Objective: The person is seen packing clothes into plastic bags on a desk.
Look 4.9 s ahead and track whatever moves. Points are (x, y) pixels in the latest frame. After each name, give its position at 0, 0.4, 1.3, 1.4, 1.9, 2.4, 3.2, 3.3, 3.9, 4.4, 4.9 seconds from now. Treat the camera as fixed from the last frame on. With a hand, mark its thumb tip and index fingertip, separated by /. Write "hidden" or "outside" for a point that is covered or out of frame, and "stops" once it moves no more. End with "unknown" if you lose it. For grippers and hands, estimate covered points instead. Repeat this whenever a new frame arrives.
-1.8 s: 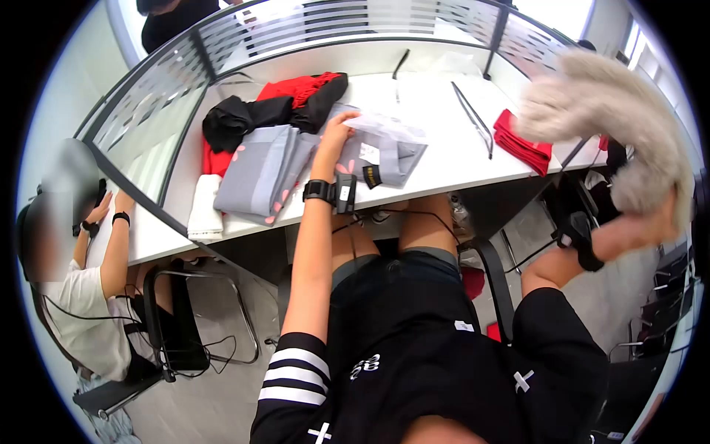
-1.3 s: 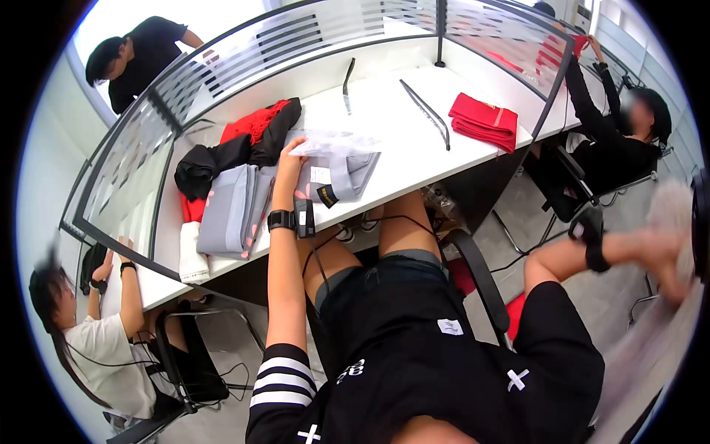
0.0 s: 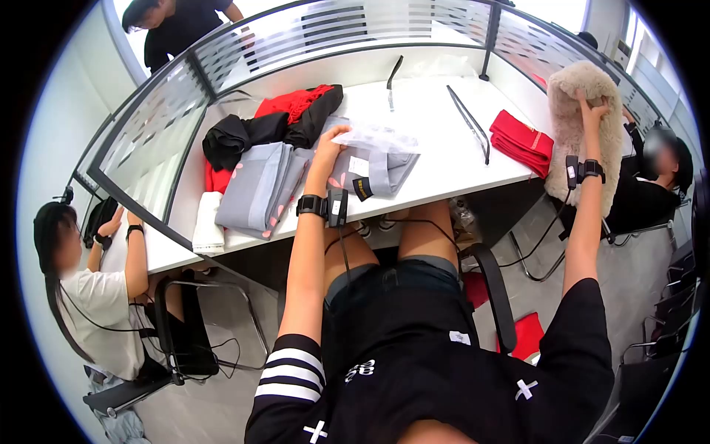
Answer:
cream fluffy scarf: (581, 122) (605, 147) hidden hidden hidden hidden hidden hidden hidden hidden hidden
folded gray scarf with pink flowers: (260, 186) (260, 186) (260, 186) (260, 186) (260, 186) (262, 180) (93, 187) hidden hidden hidden hidden
black cloth: (236, 138) (236, 138) (236, 138) (236, 138) (236, 138) (236, 138) (236, 138) (236, 138) (252, 132) (72, 236) hidden
clear plastic bag: (377, 139) (379, 140) (377, 142) (377, 140) (366, 148) (363, 149) (364, 145) (364, 145) (371, 145) stops
left hand: (345, 131)/(352, 127) (345, 133)/(352, 127) (351, 134)/(356, 130) (349, 131)/(355, 127) (318, 173)/(313, 148) (272, 197)/(258, 169) (66, 157)/(58, 152) (138, 131)/(133, 117) (233, 138)/(226, 132) (104, 263)/(86, 257) (138, 245)/(133, 242)
right hand: (578, 90)/(607, 90) (647, 136)/(644, 131) (599, 104)/(599, 93) (570, 91)/(568, 83) (381, 174)/(373, 144) (382, 168)/(377, 141) unknown

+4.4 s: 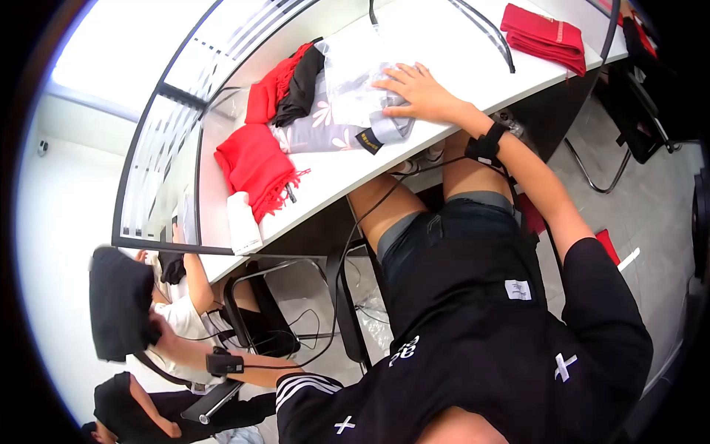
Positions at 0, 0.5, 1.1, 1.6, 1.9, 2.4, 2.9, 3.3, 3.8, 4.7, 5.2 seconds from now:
red fringed scarf: (255, 166) (255, 166) (255, 166) (249, 161) (243, 154) (169, 229) (126, 306) (176, 243) stops
clear plastic bag: (364, 94) (361, 96) (370, 85) (374, 87) (378, 85) (371, 82) (370, 84) (371, 85) (371, 87) (374, 92) (368, 96)
left hand: (151, 313)/(137, 314) (189, 268)/(184, 267) (161, 302)/(163, 297) (288, 174)/(267, 160) (243, 168)/(239, 158) (141, 250)/(134, 238) (105, 286)/(105, 275) (219, 223)/(220, 221) (149, 248)/(146, 243) (339, 84)/(338, 72) (333, 86)/(340, 81)
right hand: (387, 108)/(377, 79) (386, 109)/(376, 80) (389, 93)/(395, 65) (393, 90)/(400, 64) (396, 89)/(402, 64) (393, 90)/(398, 65) (391, 91)/(396, 66) (391, 90)/(396, 66) (392, 90)/(397, 66) (383, 74)/(376, 64) (354, 82)/(351, 73)

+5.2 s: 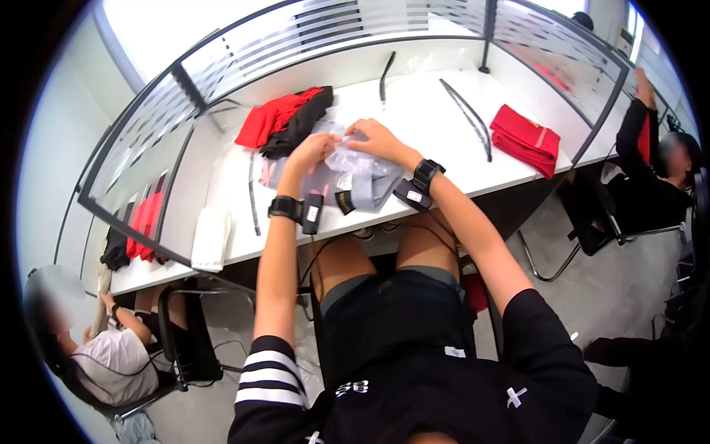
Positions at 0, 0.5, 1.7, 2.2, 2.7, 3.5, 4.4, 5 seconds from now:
clear plastic bag: (357, 158) (373, 148) (373, 142) (378, 147) stops
left hand: (330, 139)/(338, 136) (355, 126)/(352, 117) (344, 122)/(355, 123) (355, 128)/(364, 120) (363, 131)/(367, 121) stops
right hand: (351, 142)/(351, 132) (384, 121)/(387, 107) (392, 110)/(385, 109) (390, 112)/(383, 117) (390, 115)/(383, 118) stops

